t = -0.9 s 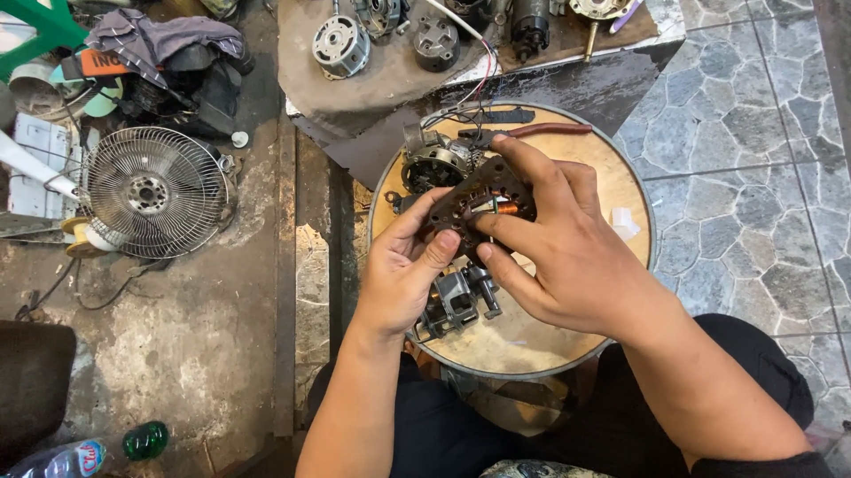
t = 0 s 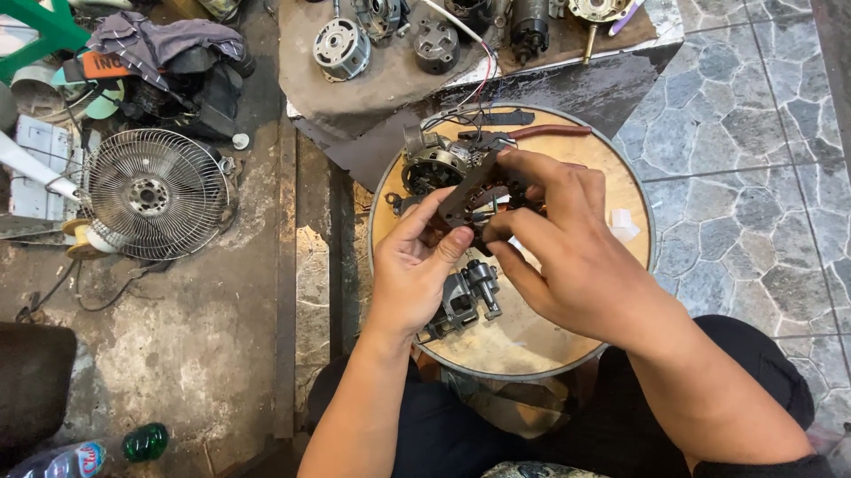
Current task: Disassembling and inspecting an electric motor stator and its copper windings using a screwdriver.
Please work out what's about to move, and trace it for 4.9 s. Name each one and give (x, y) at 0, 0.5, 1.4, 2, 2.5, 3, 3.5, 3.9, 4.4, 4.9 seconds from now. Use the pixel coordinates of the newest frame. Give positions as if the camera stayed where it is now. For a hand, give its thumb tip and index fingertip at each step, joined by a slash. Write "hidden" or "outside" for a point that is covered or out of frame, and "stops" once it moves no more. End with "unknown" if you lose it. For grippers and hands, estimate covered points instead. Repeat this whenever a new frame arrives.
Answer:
left hand: (468, 232)/(457, 188) (479, 246)/(471, 201) (470, 236)/(453, 195) (471, 236)/(455, 196) (476, 245)/(466, 201) (470, 240)/(459, 196) (473, 238)/(462, 199) (479, 246)/(471, 207) (454, 230)/(442, 195) (468, 235)/(459, 196)
right hand: (492, 244)/(494, 238) (490, 209)/(503, 200) (501, 236)/(520, 222) (498, 236)/(501, 222) (506, 211)/(513, 213) (506, 204)/(514, 202) (504, 208)/(511, 208) (493, 208)/(505, 201) (507, 216)/(515, 205) (512, 234)/(509, 197)

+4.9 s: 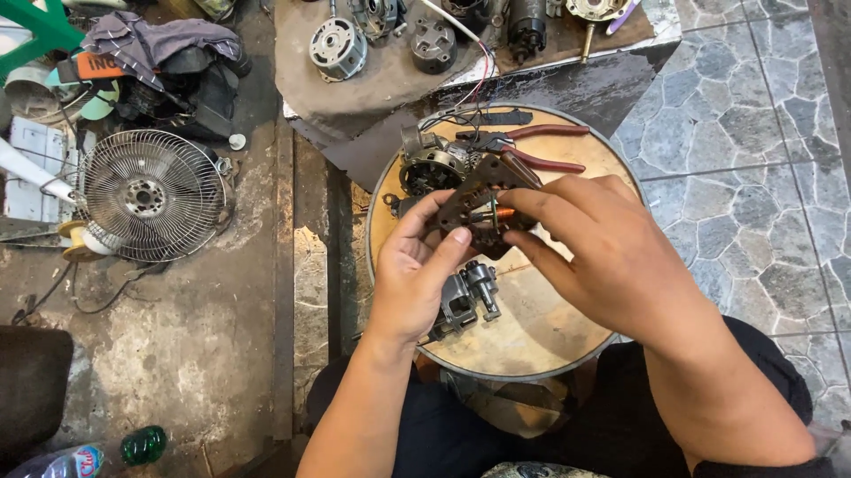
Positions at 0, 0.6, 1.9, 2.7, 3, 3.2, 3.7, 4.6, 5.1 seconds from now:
dark brown square stator core: (483, 206) (485, 204) (507, 247) (508, 249) (507, 263) (503, 242) (486, 218) (474, 211) (469, 211)
left hand: (466, 236)/(457, 197) (471, 240)/(459, 197) (485, 253)/(482, 213) (479, 256)/(478, 214) (482, 266)/(482, 233) (480, 248)/(476, 223) (472, 235)/(465, 208) (462, 234)/(455, 206) (453, 228)/(448, 201)
right hand: (510, 235)/(507, 197) (489, 239)/(494, 226) (497, 221)/(502, 204) (501, 208)/(507, 217) (488, 237)/(493, 228) (490, 220)/(486, 184) (490, 225)/(486, 203) (486, 233)/(479, 217) (493, 218)/(467, 214)

